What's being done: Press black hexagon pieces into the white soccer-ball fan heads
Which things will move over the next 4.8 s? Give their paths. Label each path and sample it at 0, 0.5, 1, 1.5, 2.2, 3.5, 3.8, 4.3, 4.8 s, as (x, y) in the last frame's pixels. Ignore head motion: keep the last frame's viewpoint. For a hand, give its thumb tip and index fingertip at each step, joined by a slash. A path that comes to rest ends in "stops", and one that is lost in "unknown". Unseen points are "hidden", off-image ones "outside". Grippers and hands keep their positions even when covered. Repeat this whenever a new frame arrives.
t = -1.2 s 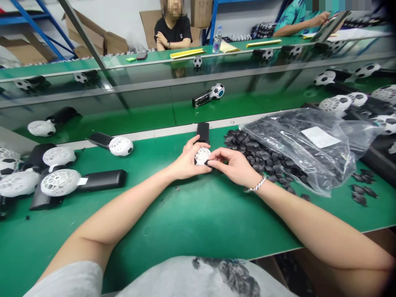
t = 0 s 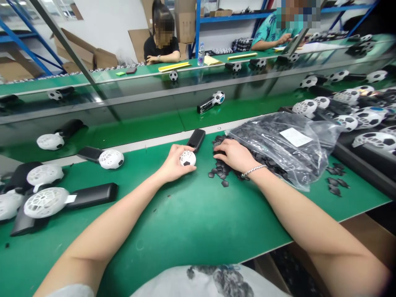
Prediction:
white soccer-ball fan with black handle: (191, 150) (192, 156) (190, 162) (189, 163) (173, 147) (201, 118) stops
white soccer-ball fan with black handle: (59, 136) (59, 136) (59, 136) (59, 136) (59, 136) (152, 156) (170, 171) (177, 170) (176, 171)
left hand: (195, 168)/(193, 150) (192, 171)/(192, 153) (190, 174)/(196, 157) (196, 174)/(197, 159) (185, 153)/(183, 132) (151, 158)/(167, 147) (177, 166)/(181, 154) (188, 170)/(191, 151) (189, 172)/(190, 148)
right hand: (216, 153)/(215, 152) (218, 152)/(213, 151) (201, 167)/(198, 167) (197, 169)/(197, 170) (194, 154)/(192, 139) (213, 156)/(213, 156) (216, 154)/(214, 156) (207, 162)/(202, 159) (204, 166)/(201, 166)

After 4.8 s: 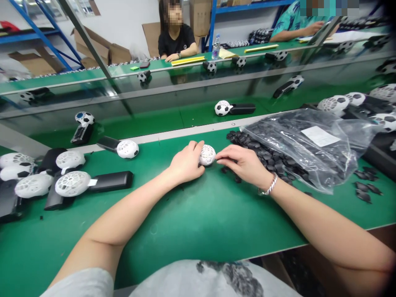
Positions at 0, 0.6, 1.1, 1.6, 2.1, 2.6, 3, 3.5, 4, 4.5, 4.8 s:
white soccer-ball fan with black handle: (201, 158) (202, 159) (203, 158) (201, 158) (201, 155) (201, 154) (200, 153) (199, 151) (201, 151) (208, 152) (207, 150)
small black hexagon piece: hidden (212, 162) (210, 162) (206, 163) (201, 161) (200, 161) (201, 159) (200, 159) (199, 161) hidden hidden
left hand: (201, 166)/(204, 143) (204, 168)/(207, 145) (212, 167)/(208, 146) (201, 165)/(208, 146) (194, 157)/(212, 146) (195, 155)/(213, 147) (195, 156)/(210, 144) (214, 165)/(208, 145) (213, 167)/(210, 146) (210, 175)/(217, 154) (205, 172)/(214, 153)
right hand: (219, 160)/(215, 161) (217, 163)/(212, 165) (212, 163)/(214, 150) (224, 171)/(226, 167) (221, 171)/(221, 170) (223, 159)/(217, 159) (225, 154)/(222, 154) (214, 160)/(216, 161) (215, 161)/(220, 160) (233, 159)/(227, 163) (228, 158)/(219, 157)

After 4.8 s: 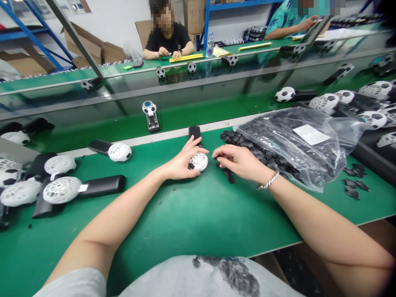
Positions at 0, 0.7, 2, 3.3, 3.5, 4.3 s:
right hand: (220, 159)/(212, 158) (213, 159)/(211, 161) (204, 166)/(209, 166) (211, 162)/(205, 162) (211, 160)/(204, 159) (206, 163)/(206, 164)

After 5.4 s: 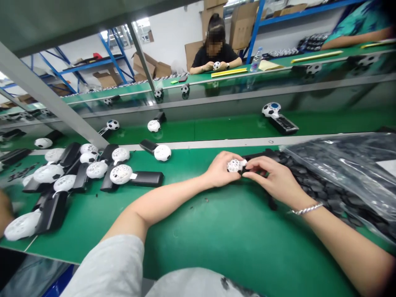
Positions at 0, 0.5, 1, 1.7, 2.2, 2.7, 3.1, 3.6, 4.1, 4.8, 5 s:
white soccer-ball fan with black handle: (243, 163) (218, 111) stops
white soccer-ball fan with black handle: (157, 122) (157, 122) (185, 134) (244, 160) (250, 173) (246, 169) (249, 169) (249, 166) (247, 162) (242, 161) (245, 162)
small black hexagon piece: hidden hidden hidden hidden hidden (249, 176) (249, 176) (239, 170) (235, 171) stops
left hand: (239, 171)/(241, 158) (193, 114)/(185, 111) unknown
right hand: (246, 171)/(249, 169) (269, 164)/(266, 163) (266, 170)/(257, 167) (261, 171)/(254, 170) (264, 168)/(259, 167) (251, 176)/(252, 176) (251, 177)/(251, 163) (265, 177)/(266, 177) (263, 173)/(258, 173) (252, 176)/(252, 168) (251, 176)/(249, 161)

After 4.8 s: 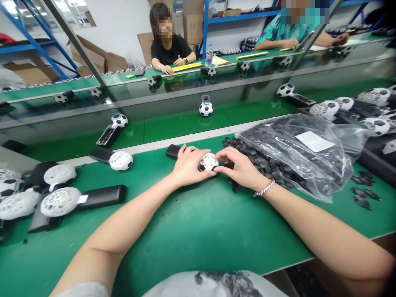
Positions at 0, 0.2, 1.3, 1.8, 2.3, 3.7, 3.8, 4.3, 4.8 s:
white soccer-ball fan with black handle: (200, 159) (202, 160) (199, 159) (201, 155) (205, 158) (201, 161) (200, 158) (205, 153) (208, 156)
left hand: (216, 174)/(211, 153) (215, 175)/(214, 154) (212, 180)/(211, 159) (206, 177)/(210, 156) (203, 180)/(213, 158) (208, 173)/(208, 156) (207, 171)/(207, 155) (208, 170)/(206, 152) (203, 173)/(204, 152)
right hand: (215, 168)/(214, 161) (215, 169)/(211, 154) (220, 152)/(224, 148) (228, 152)/(223, 150) (217, 168)/(220, 164) (203, 177)/(204, 154) (205, 172)/(206, 152) (230, 160)/(228, 160) (225, 166)/(225, 165)

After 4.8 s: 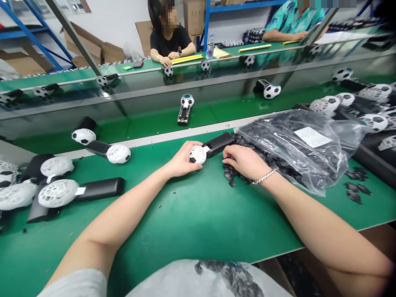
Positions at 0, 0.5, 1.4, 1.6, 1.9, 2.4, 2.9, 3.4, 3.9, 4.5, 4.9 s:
white soccer-ball fan with black handle: (207, 150) (210, 153) (211, 155) (208, 154) (184, 112) (181, 114) stops
white soccer-ball fan with black handle: (85, 132) (85, 132) (85, 132) (85, 132) (85, 132) (124, 125) (190, 116) (200, 158) (201, 178) (198, 162) (200, 162)
left hand: (201, 166)/(202, 146) (203, 171)/(207, 149) (209, 167)/(208, 150) (207, 167)/(207, 149) (183, 127)/(176, 113) (123, 136)/(134, 121) (177, 137)/(170, 124) (183, 167)/(194, 147) (190, 191)/(206, 175) (193, 164)/(205, 141) (208, 169)/(209, 144)
right hand: (223, 160)/(223, 160) (214, 161)/(211, 162) (208, 159)/(210, 161) (207, 160)/(210, 158) (224, 150)/(224, 146) (224, 158)/(224, 153) (226, 140)/(221, 133) (223, 138)/(220, 139) (224, 137)/(222, 137) (220, 148)/(222, 146) (218, 153)/(218, 149)

